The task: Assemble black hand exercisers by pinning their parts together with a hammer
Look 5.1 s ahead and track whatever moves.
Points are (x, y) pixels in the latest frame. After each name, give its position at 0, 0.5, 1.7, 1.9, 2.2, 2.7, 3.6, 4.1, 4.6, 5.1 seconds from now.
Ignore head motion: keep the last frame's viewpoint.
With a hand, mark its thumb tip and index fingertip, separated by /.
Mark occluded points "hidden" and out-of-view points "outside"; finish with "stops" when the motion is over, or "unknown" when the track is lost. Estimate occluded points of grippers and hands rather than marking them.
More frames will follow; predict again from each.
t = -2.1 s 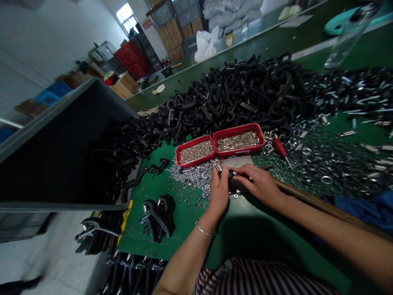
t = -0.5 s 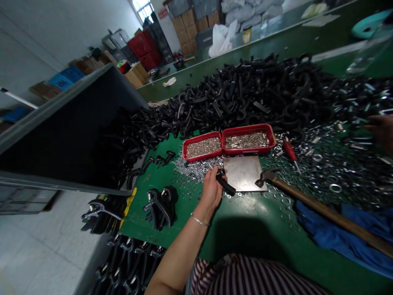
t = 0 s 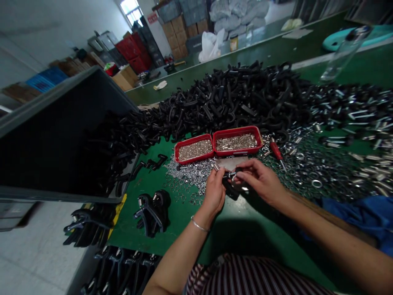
wooden-handled claw hammer: (307, 203) (307, 203) (307, 203) (307, 203) (307, 203) (307, 203) (307, 203) (291, 194) (294, 192) (311, 199)
black exerciser handle with spring: (229, 182) (226, 176) (226, 176) (225, 179) (226, 181) (225, 179) (227, 183) (225, 173) stops
left hand: (224, 167)/(225, 171) (225, 167)/(225, 168) (220, 169)/(222, 171) (225, 171)/(226, 173) (225, 173)/(226, 175) (217, 170)/(220, 174) (227, 172)/(227, 176) (228, 145)/(230, 145) (227, 137)/(226, 137) (226, 164)/(224, 167)
right hand: (237, 174)/(238, 168) (234, 176)/(237, 177) (227, 182)/(233, 184) (231, 177)/(230, 192) (231, 178)/(230, 193) (227, 183)/(229, 181) (230, 184)/(233, 187) (267, 184)/(263, 185) (277, 185)/(279, 186) (274, 172)/(272, 178)

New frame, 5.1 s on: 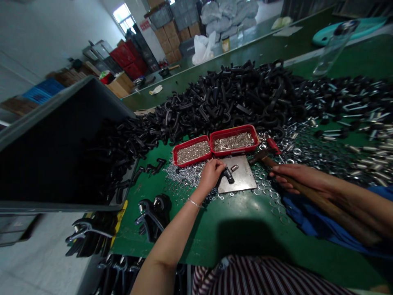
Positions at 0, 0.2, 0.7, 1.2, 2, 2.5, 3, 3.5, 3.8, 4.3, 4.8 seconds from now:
wooden-handled claw hammer: (310, 194) (303, 192) (280, 182) (288, 193) stops
black exerciser handle with spring: (226, 174) (227, 173) (226, 173) (233, 178) (236, 181) (238, 177) (235, 196) (236, 183) (235, 177) (235, 186) (230, 182)
black hooked exerciser handle: hidden hidden hidden hidden (234, 118) (215, 163) (223, 199) (226, 189) (222, 178) (225, 178) (223, 173)
left hand: (225, 164)/(223, 167) (225, 165)/(223, 168) (234, 183)/(224, 159) (242, 186)/(227, 165) (236, 122)/(240, 119) (199, 142)/(202, 144) (216, 171)/(219, 176) (222, 157)/(225, 162) (219, 159)/(221, 159) (230, 164)/(231, 165) (221, 144)/(222, 146)
right hand: (272, 169)/(271, 175) (271, 168)/(271, 175) (251, 172)/(254, 176) (248, 171)/(243, 167) (246, 174)/(245, 172) (243, 164)/(241, 166) (229, 174)/(235, 179) (231, 161)/(237, 167) (227, 162)/(232, 168) (233, 171)/(236, 170) (236, 142)/(238, 141)

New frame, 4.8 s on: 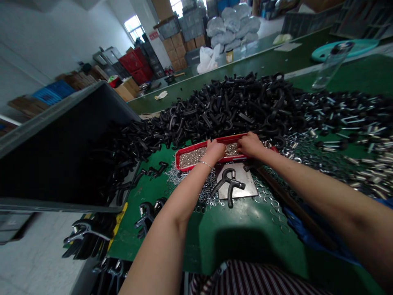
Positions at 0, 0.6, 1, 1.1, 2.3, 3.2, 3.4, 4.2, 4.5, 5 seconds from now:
wooden-handled claw hammer: (290, 202) (290, 202) (290, 202) (290, 202) (295, 191) (295, 194) (290, 193) (292, 206) stops
red-handled screwdriver: (275, 150) (275, 150) (275, 150) (275, 150) (275, 150) (275, 150) (275, 150) (274, 153) (283, 143) (239, 166)
black hooked exerciser handle: (223, 179) (223, 179) (227, 172) (228, 171) (235, 173) (232, 174) (232, 176) (238, 188) stops
left hand: (222, 151)/(224, 153) (225, 155)/(223, 156) (224, 176)/(225, 178) (224, 176)/(224, 178) (236, 190)/(237, 179) (236, 190)/(224, 165) (236, 190)/(225, 165) (230, 187)/(226, 178) stops
right hand: (237, 149)/(239, 148) (240, 142)/(238, 141) (237, 165)/(239, 168) (234, 165)/(236, 168) (269, 180)/(268, 173) (263, 177)/(264, 183) (258, 181)/(254, 179) (269, 158)/(279, 160) (271, 148)/(279, 150) (235, 166)/(238, 166)

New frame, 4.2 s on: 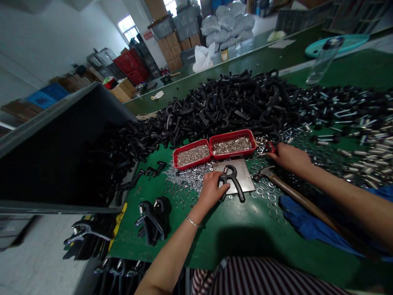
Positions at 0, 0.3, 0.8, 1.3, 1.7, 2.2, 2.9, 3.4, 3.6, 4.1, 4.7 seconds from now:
red-handled screwdriver: (271, 148) (278, 137) (235, 162) (229, 155) (239, 161) (230, 165) (241, 160) (273, 157) (283, 155) stops
left hand: (228, 183)/(224, 174) (229, 185)/(224, 174) (229, 184)/(224, 174) (230, 184)/(224, 175) (229, 185)/(223, 175) (230, 185)/(223, 175) (230, 185)/(223, 175) (188, 155)/(188, 156) (187, 155)/(188, 155) (201, 162)/(201, 163) (225, 174)/(223, 177)
right hand: (266, 153)/(276, 155) (267, 143)/(275, 145) (232, 162)/(236, 162) (228, 151)/(226, 163) (235, 162)/(238, 162) (227, 169)/(231, 165) (236, 160)/(239, 159) (251, 149)/(251, 149) (211, 150)/(212, 152) (202, 153)/(202, 153) (201, 148)/(202, 148)

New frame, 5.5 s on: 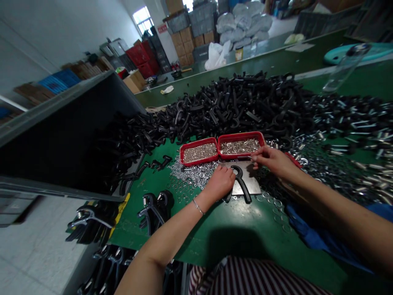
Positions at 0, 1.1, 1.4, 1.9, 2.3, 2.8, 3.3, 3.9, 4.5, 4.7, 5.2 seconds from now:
wooden-handled claw hammer: (313, 213) (313, 213) (313, 213) (313, 213) (313, 213) (313, 213) (313, 208) (281, 192) (284, 196) (290, 202) (298, 193)
left hand: (233, 177)/(232, 178) (190, 154)/(191, 154) (199, 160)/(200, 160) (225, 182)/(225, 182) (223, 184)/(223, 182) (223, 184)/(223, 183) (219, 178)/(218, 176) (219, 176)/(220, 176) (229, 165)/(231, 166) (230, 164)/(232, 165) (233, 167)/(233, 168)
right hand: (248, 157)/(250, 156) (210, 146)/(210, 147) (237, 164)/(240, 165) (236, 172)/(237, 174) (233, 176)/(235, 176) (234, 177)/(235, 177) (283, 193)/(294, 193) (250, 178)/(255, 183) (259, 173)/(257, 185) (265, 175)/(262, 185) (265, 175)/(264, 182)

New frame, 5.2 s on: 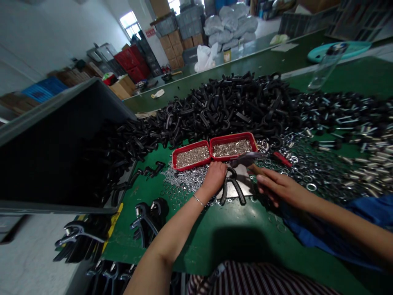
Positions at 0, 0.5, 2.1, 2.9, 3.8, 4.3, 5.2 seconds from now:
wooden-handled claw hammer: (287, 195) (272, 176) (266, 189) stops
black exerciser handle with spring: (225, 188) (225, 189) (131, 229) hidden hidden hidden hidden
black hooked exerciser handle: (237, 186) (236, 187) (141, 223) hidden hidden hidden hidden
bunch of black hand exercisers: (149, 220) (149, 220) (149, 220) (141, 220) (149, 236) (152, 236) (152, 248)
left hand: (226, 169)/(226, 170) (229, 187)/(228, 182) (134, 232)/(131, 231) (137, 230)/(138, 224) (167, 248)/(122, 236) (164, 252)/(142, 233) (178, 260)/(177, 243)
right hand: (256, 178)/(256, 184) (240, 168)/(245, 171) (205, 209)/(201, 193) unknown

